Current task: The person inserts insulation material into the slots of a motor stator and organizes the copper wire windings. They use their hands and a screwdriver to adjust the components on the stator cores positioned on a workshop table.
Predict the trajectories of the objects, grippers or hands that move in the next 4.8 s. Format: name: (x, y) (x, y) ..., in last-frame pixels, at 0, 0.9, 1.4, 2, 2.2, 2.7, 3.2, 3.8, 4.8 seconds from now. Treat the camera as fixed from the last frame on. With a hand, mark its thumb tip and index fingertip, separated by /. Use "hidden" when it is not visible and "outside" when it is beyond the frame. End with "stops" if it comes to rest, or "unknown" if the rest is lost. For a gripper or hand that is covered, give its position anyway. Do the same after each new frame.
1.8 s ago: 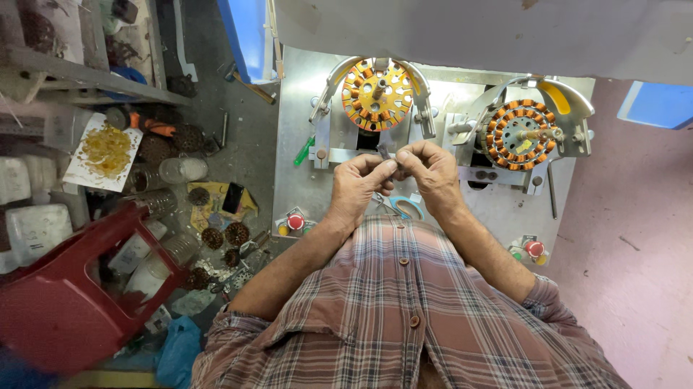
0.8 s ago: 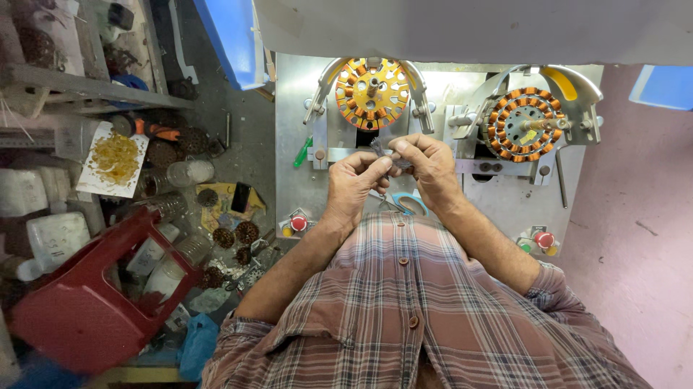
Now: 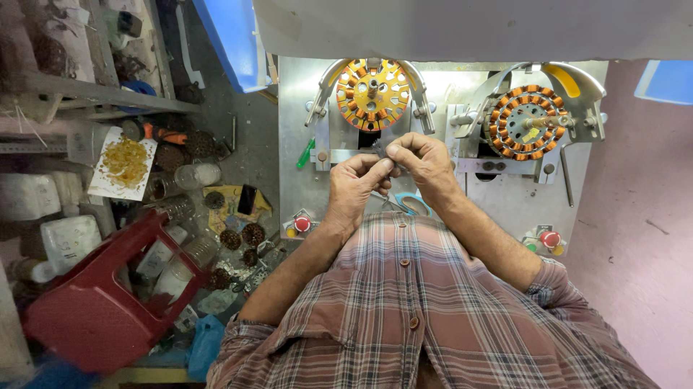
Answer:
right hand: (392, 149)/(391, 153) (396, 152)/(396, 156) (394, 146)/(392, 150) (401, 149)/(397, 153) (398, 154)/(395, 155) (393, 155)/(394, 157) (394, 153)/(393, 156) (395, 156)/(394, 136) (392, 155)/(391, 155)

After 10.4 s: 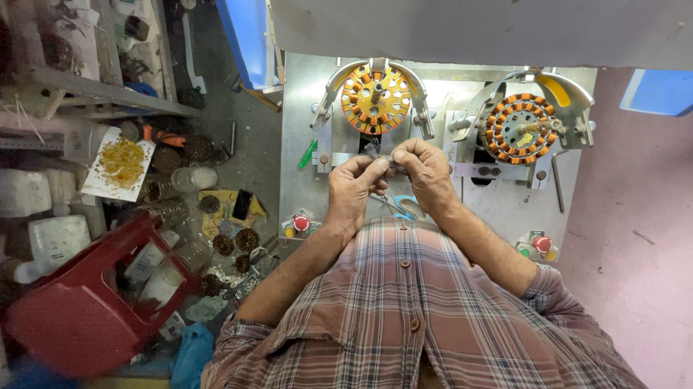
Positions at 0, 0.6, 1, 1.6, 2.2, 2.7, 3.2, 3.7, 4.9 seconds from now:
bundle of grey insulation strips: (380, 157) (390, 165) (392, 166) (397, 161) (391, 155) (384, 147) stops
left hand: (382, 162)/(383, 165) (383, 164)/(386, 165) (386, 165)/(388, 165) (396, 162)/(398, 167) (390, 158)/(389, 160) (385, 152)/(386, 153) (384, 149)/(385, 151) (383, 150)/(384, 151) (386, 154)/(386, 155)
right hand: (398, 154)/(396, 157) (399, 156)/(395, 154) (402, 155)/(399, 154) (415, 161)/(412, 161) (408, 153)/(406, 151) (403, 150)/(403, 148) (407, 148)/(408, 143) (405, 145)/(403, 142) (402, 148)/(400, 147)

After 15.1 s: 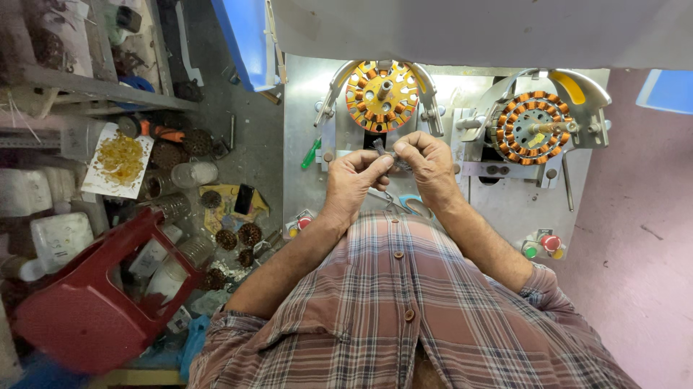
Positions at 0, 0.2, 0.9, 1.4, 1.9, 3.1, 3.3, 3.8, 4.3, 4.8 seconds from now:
right hand: (400, 147)/(398, 149) (396, 150)/(394, 152) (396, 155)/(392, 152) (401, 149)/(395, 152) (404, 151)/(397, 151) (394, 176)/(388, 167) (396, 172)/(400, 156) (389, 193)/(405, 168) (398, 177)/(406, 162) (395, 174)/(403, 163)

